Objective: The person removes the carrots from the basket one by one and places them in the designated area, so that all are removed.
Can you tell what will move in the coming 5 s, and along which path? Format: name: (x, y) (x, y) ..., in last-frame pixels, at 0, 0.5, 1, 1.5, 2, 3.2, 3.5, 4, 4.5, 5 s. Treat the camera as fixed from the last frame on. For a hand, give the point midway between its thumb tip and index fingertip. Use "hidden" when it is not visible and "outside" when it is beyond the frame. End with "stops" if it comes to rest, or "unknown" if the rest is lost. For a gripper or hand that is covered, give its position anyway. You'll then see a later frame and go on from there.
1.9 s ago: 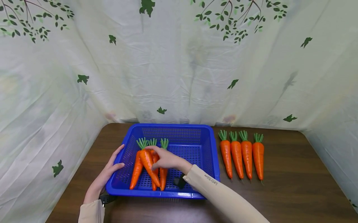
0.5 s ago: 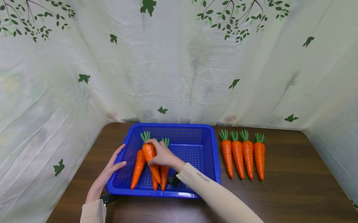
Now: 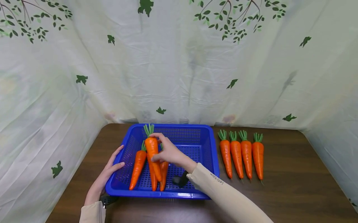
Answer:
orange carrot with green top: (154, 153) (166, 151) (180, 148) (190, 151) (199, 151) (222, 157) (228, 160) (234, 171) (235, 181) (236, 188)
right hand: (145, 149) (158, 144) (174, 140) (185, 142) (194, 143) (218, 147) (224, 150) (230, 161) (231, 172) (230, 178)

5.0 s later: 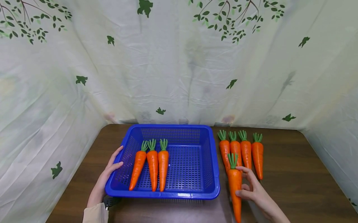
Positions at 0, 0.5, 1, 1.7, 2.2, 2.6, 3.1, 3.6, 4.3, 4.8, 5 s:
orange carrot with green top: (235, 188) (236, 195) (237, 199) (236, 202) (236, 203) (235, 203) (234, 203) (232, 206) stops
right hand: (230, 178) (230, 187) (230, 193) (229, 199) (229, 201) (228, 200) (229, 196) (233, 182) (216, 168) (204, 164) (199, 161)

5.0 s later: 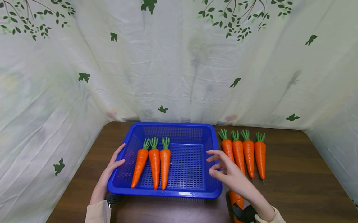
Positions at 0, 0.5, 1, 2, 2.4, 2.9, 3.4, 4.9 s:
right hand: (201, 160) (189, 152) (182, 145) (164, 147) (161, 149) (159, 152) (159, 155) (155, 153)

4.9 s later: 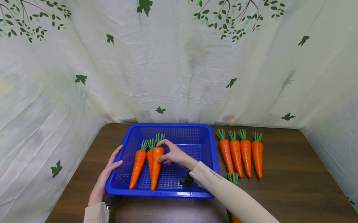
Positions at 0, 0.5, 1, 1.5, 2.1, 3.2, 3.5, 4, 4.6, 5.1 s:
orange carrot with green top: (157, 162) (158, 158) (164, 152) (171, 150) (189, 151) (212, 159) (219, 166) (231, 174) (243, 186) (249, 194)
right hand: (152, 153) (153, 148) (158, 142) (166, 138) (184, 139) (207, 145) (214, 152) (226, 161) (238, 173) (244, 183)

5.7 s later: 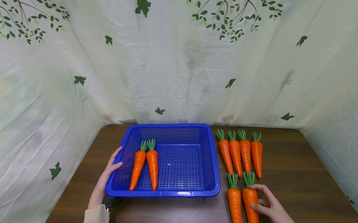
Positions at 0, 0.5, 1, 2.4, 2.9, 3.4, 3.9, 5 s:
orange carrot with green top: (251, 204) (250, 205) (249, 205) (244, 191) stops
right hand: (246, 194) (242, 197) (243, 194) (202, 156) (181, 148) (165, 145) (153, 148) (147, 157)

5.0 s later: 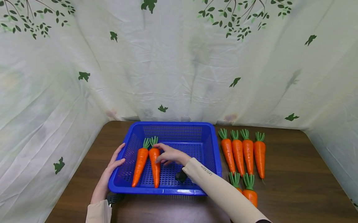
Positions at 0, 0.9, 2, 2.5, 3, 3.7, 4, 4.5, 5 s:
orange carrot with green top: (155, 162) (155, 161) (161, 143) (171, 146) (185, 148) (199, 152) (205, 154) (216, 158) (228, 163)
right hand: (149, 154) (148, 156) (157, 135) (166, 136) (179, 137) (193, 141) (200, 143) (211, 146) (224, 151)

